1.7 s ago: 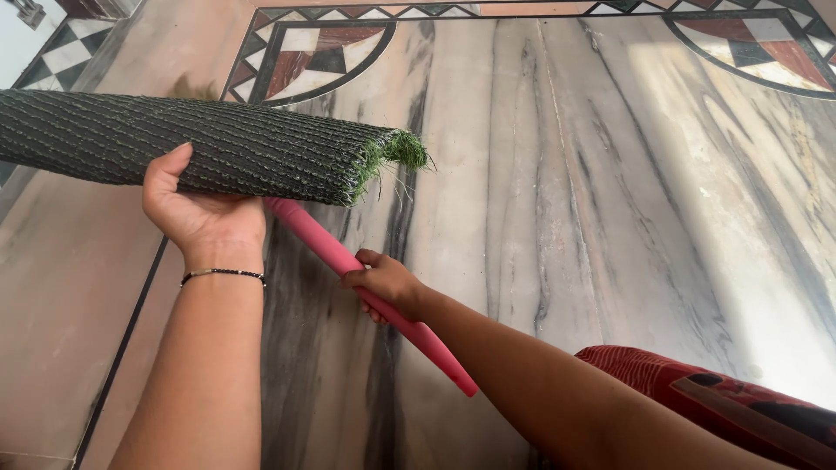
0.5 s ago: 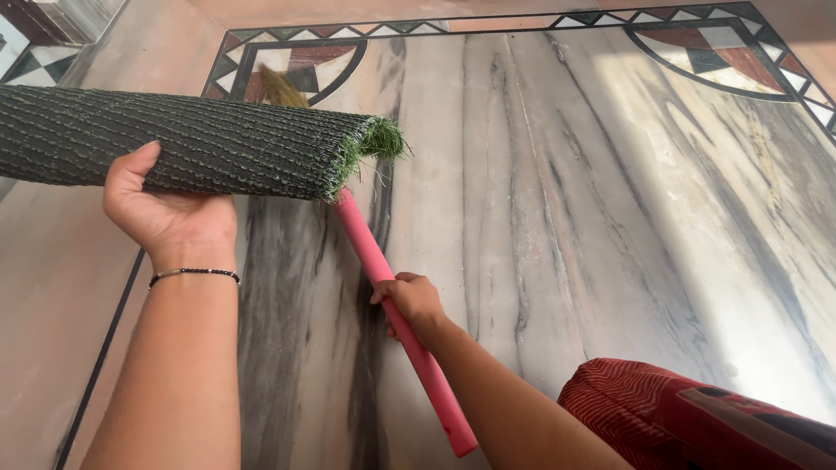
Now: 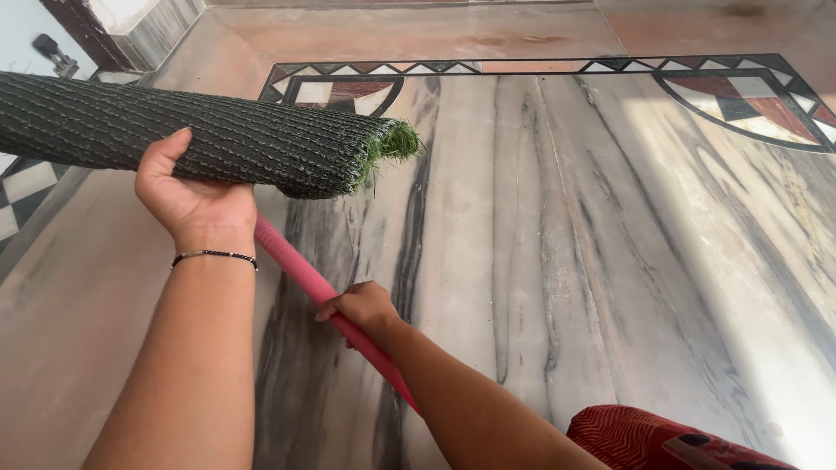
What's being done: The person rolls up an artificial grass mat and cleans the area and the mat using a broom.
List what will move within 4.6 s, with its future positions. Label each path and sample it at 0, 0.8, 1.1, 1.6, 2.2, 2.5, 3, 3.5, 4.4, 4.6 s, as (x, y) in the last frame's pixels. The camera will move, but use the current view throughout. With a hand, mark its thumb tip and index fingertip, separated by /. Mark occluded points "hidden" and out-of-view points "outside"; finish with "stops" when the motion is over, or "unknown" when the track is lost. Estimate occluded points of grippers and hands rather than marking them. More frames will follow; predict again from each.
green artificial grass mat with dark backing: (196, 131) (179, 113) (221, 137) (241, 163) (260, 162) (278, 160) (254, 189) (215, 202) stops
grass broom with pink handle: (270, 238) (253, 201) (354, 181) (368, 177) (381, 166) (376, 168) (367, 167) (326, 184) (427, 201) (414, 182)
left hand: (178, 136)/(177, 115) (158, 101)/(161, 90) (192, 133)/(193, 113) (225, 168)/(222, 149) (234, 165)/(186, 156) (263, 171)/(262, 141) (338, 257)/(320, 202) (302, 259)/(289, 227) (411, 271)/(398, 241) (405, 248)/(395, 223)
right hand: (323, 315)/(336, 317) (289, 260)/(296, 251) (343, 225)/(350, 226) (369, 259)/(375, 256) (379, 247)/(397, 225) (367, 250)/(390, 216) (357, 252)/(379, 219) (327, 263)/(350, 223) (391, 287)/(396, 278) (388, 262)/(391, 256)

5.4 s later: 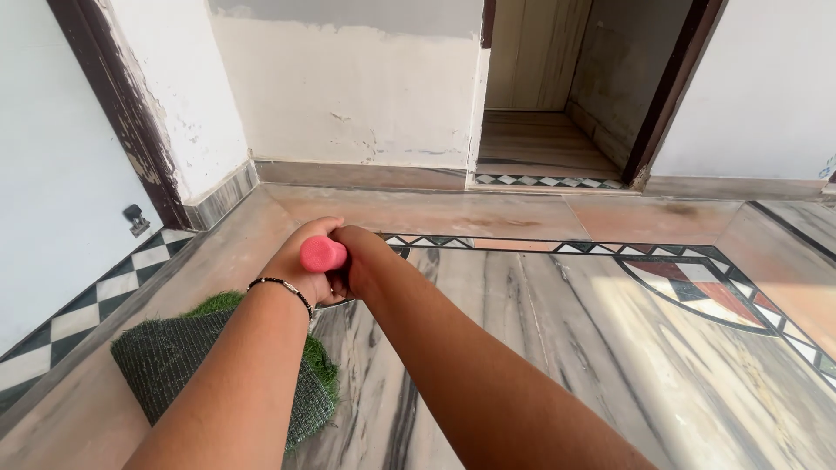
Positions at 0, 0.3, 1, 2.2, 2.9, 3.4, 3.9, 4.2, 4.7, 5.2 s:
grass broom with pink handle: (321, 255) (290, 193) (303, 94) (355, 175) (373, 269) (420, 347) (481, 435) (483, 435) (537, 426) (564, 362)
left hand: (341, 218)/(346, 239) (303, 162)/(310, 169) (290, 73)/(311, 110) (347, 159)/(354, 172) (411, 282)/(412, 290) (487, 372)/(488, 371) (570, 455)/(575, 455) (529, 435)/(532, 452) (576, 439)/(578, 442) (585, 382)/(574, 386)
right hand: (327, 233)/(323, 245) (299, 178)/(289, 185) (323, 99)/(309, 95) (346, 163)/(340, 185) (455, 348)/(423, 292) (544, 414)/(518, 382) (628, 469)/(611, 453) outside/(618, 462) (693, 469)/(678, 462) (670, 449)/(663, 456)

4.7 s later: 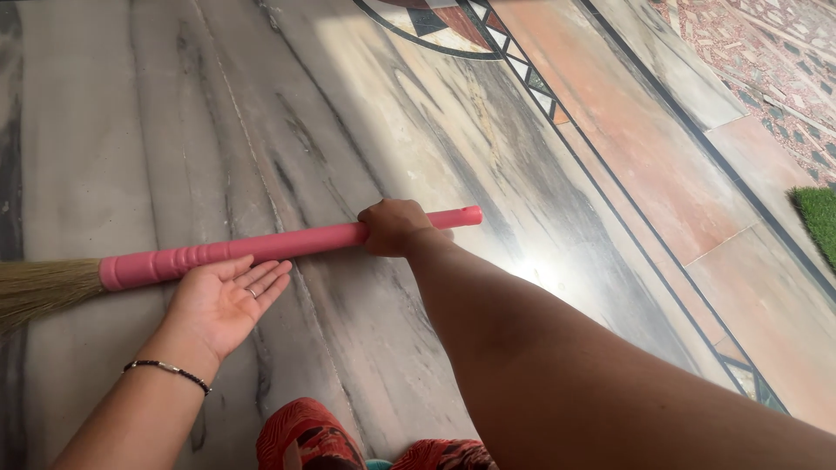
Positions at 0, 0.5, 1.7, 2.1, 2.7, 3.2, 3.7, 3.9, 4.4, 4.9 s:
grass broom with pink handle: (189, 261) (206, 164) (132, 125) (307, 102) (230, 165) (284, 161) (452, 129) (527, 116) (636, 122) (780, 158)
left hand: (241, 260)/(260, 256) (219, 187)/(233, 194) (146, 167)/(178, 174) (132, 160)/(173, 165) (356, 119)/(373, 120) (404, 150)/(417, 148) (481, 151)/(479, 151) (541, 135)/(534, 139) (692, 145)/(664, 152) (788, 146)/(753, 154)
right hand: (376, 239)/(366, 236) (354, 228)/(350, 236) (219, 213)/(233, 221) (276, 174)/(292, 187) (370, 278)/(368, 276) (391, 293)/(381, 255) (493, 256)/(494, 263) (529, 229)/(531, 238) (611, 219)/(614, 229) (709, 186)/(692, 198)

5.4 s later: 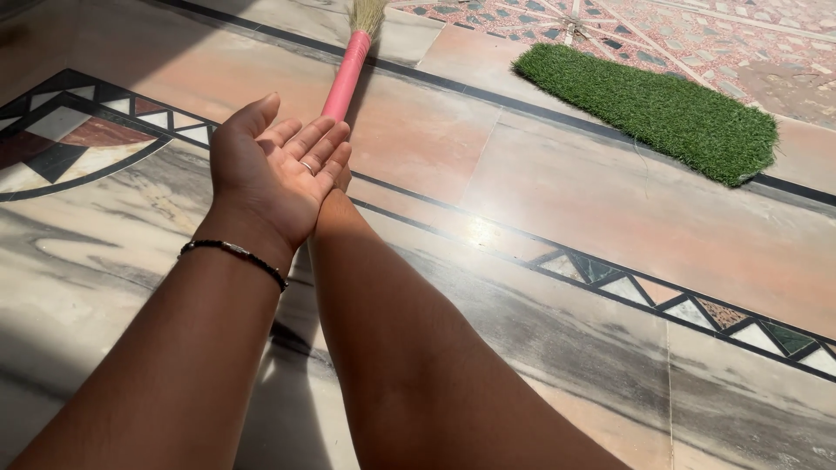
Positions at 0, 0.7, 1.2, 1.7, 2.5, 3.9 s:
grass broom with pink handle: (347, 72) (231, 144) (392, 42) (433, 67) outside hidden
left hand: (269, 100)/(295, 122) (279, 121)/(317, 135) (328, 102)/(354, 119) (334, 122)/(348, 146) outside/(2, 324) unknown
right hand: (316, 160)/(315, 179) (353, 227)/(369, 231) (381, 131)/(379, 139) (389, 126)/(391, 132) (45, 279)/(71, 290) unknown

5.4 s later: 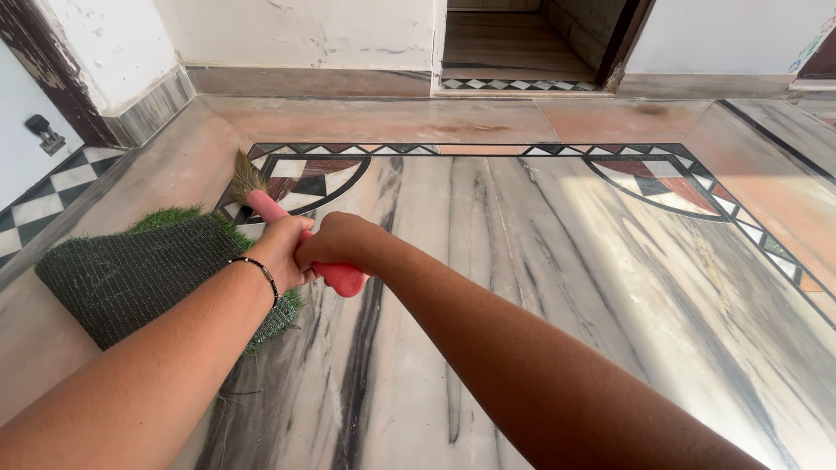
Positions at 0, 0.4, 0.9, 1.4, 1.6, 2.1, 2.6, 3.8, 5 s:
grass broom with pink handle: (272, 211) (271, 202) (268, 182) (282, 128) (267, 103) (268, 103) (267, 131) (272, 197) (274, 254)
left hand: (311, 220)/(309, 228) (317, 212)/(320, 219) (314, 165)/(320, 178) (280, 96)/(303, 115) (257, 74)/(288, 87) (263, 82)/(291, 95) (272, 102)/(279, 122) (275, 168)/(300, 178) (263, 267)/(270, 283)
right hand: (305, 266)/(321, 265) (313, 250)/(326, 252) (312, 195)/(326, 192) (273, 102)/(284, 111) (237, 63)/(258, 76) (246, 52)/(266, 68) (265, 79)/(280, 89) (252, 187)/(260, 181) (263, 303)/(271, 297)

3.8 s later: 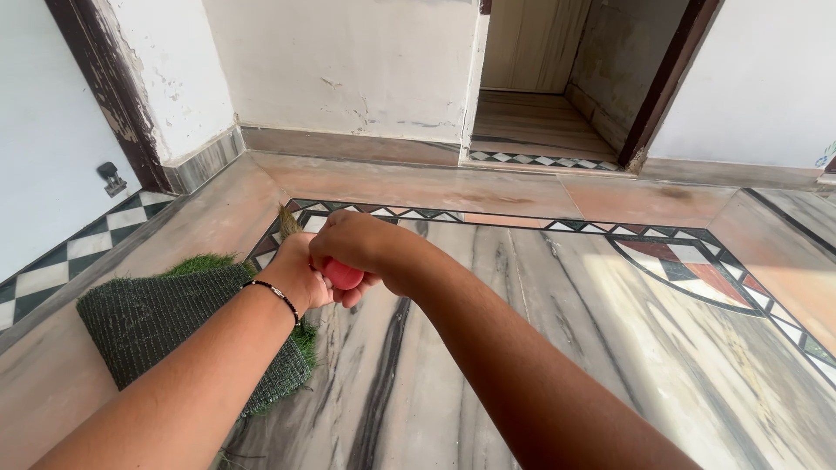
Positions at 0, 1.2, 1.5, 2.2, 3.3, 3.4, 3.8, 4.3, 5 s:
green artificial grass mat with dark backing: (176, 320) (176, 320) (206, 342) (215, 347) (210, 341) (208, 336) (280, 324) (303, 331) (326, 318)
grass broom with pink handle: (327, 264) (317, 314) (319, 322) (318, 335) (291, 354) (298, 345) (344, 342) (373, 332) (391, 302)
left hand: (329, 236)/(349, 245) (302, 324)/(305, 339) (293, 388)/(278, 374) (282, 445)/(293, 387) (236, 383)/(241, 373) (239, 372)/(248, 349) (283, 281)/(284, 281) (305, 298)/(317, 295) (319, 247)/(329, 239)
right hand: (319, 259)/(323, 253) (302, 361)/(308, 355) (299, 377)/(310, 378) (308, 390)/(322, 385) (290, 420)/(308, 413) (292, 410)/(310, 408) (332, 401)/(347, 399) (365, 390)/(375, 392) (375, 369)/(395, 361)

